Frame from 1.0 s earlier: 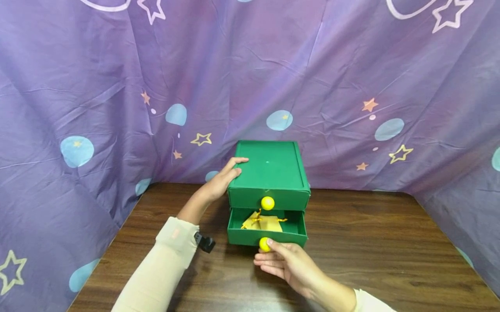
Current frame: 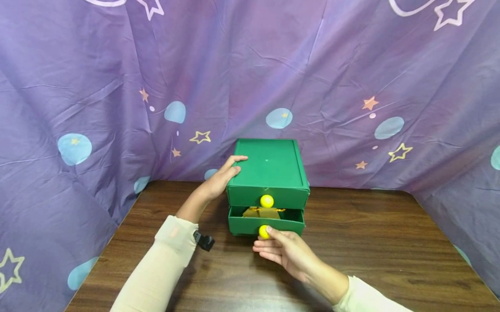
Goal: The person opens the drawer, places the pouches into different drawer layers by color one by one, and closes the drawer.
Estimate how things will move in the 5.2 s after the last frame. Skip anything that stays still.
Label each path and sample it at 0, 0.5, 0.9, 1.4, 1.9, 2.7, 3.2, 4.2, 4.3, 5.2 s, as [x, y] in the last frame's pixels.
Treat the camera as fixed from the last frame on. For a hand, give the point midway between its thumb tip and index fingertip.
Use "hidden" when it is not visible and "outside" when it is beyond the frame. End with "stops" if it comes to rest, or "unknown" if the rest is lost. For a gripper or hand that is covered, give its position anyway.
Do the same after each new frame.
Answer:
right hand: [269, 231] [269, 227] [268, 224] [269, 219] [270, 219] [275, 228] [274, 232] [267, 233] stops

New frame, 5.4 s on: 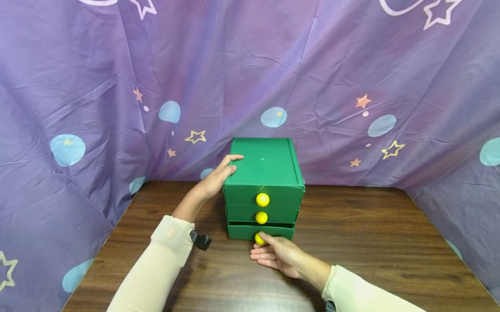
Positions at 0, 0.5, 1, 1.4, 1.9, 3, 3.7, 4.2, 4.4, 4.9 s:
green drawer with yellow knob: [261, 231] [261, 234] [261, 237] [261, 240] [261, 241] [261, 248] stops
right hand: [263, 238] [263, 241] [263, 248] [263, 252] [263, 255] [262, 268] [266, 271] [275, 284] [281, 289] [293, 294]

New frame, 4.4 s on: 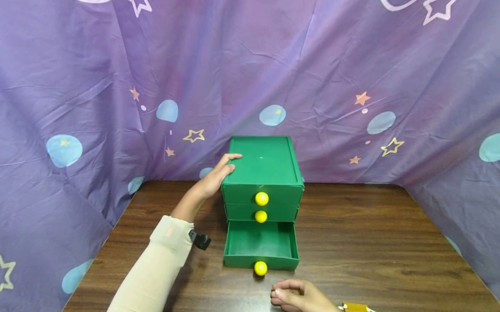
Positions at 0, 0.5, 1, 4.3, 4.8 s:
orange pouch with white drawstring: [355, 308] [355, 308] [355, 308] [346, 304] [345, 302]
right hand: [281, 288] [293, 293] [308, 288] [356, 304] [356, 302]

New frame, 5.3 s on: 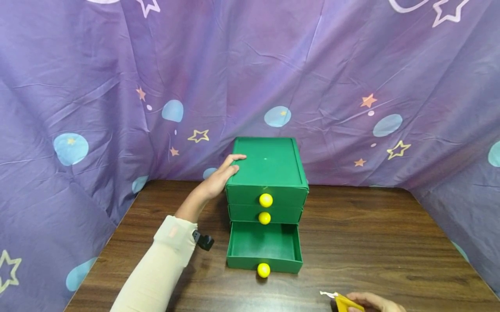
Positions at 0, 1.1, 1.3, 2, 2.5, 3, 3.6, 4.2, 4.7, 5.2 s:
orange pouch with white drawstring: [348, 305] [333, 298] [331, 296] [321, 289] [309, 279] [297, 269] [284, 257] [273, 250] [263, 245] [255, 245]
right hand: [352, 297] [337, 288] [335, 286] [323, 275] [311, 265] [300, 255] [288, 245] [277, 238] [269, 234] [260, 234]

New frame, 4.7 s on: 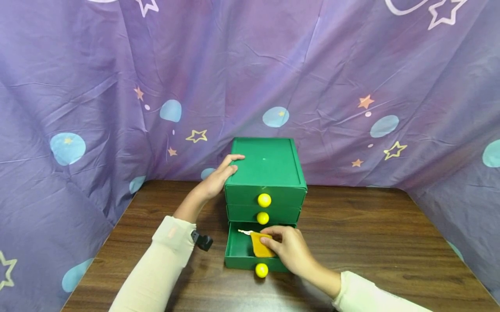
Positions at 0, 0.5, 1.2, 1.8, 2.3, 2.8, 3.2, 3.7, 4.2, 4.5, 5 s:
orange pouch with white drawstring: [262, 244] [253, 245] [251, 250] stops
right hand: [267, 234] [258, 234] [258, 235] [259, 234] [263, 236] [270, 238] [276, 241] [285, 244] [293, 245] [299, 247] [313, 251]

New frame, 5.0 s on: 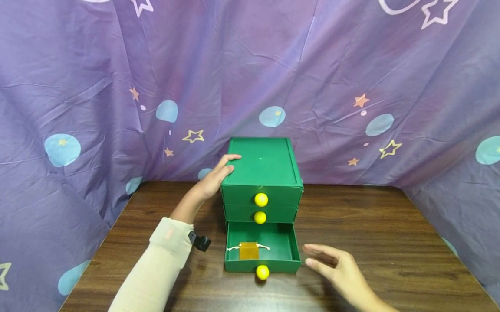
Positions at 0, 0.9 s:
right hand: [311, 250] [339, 261]

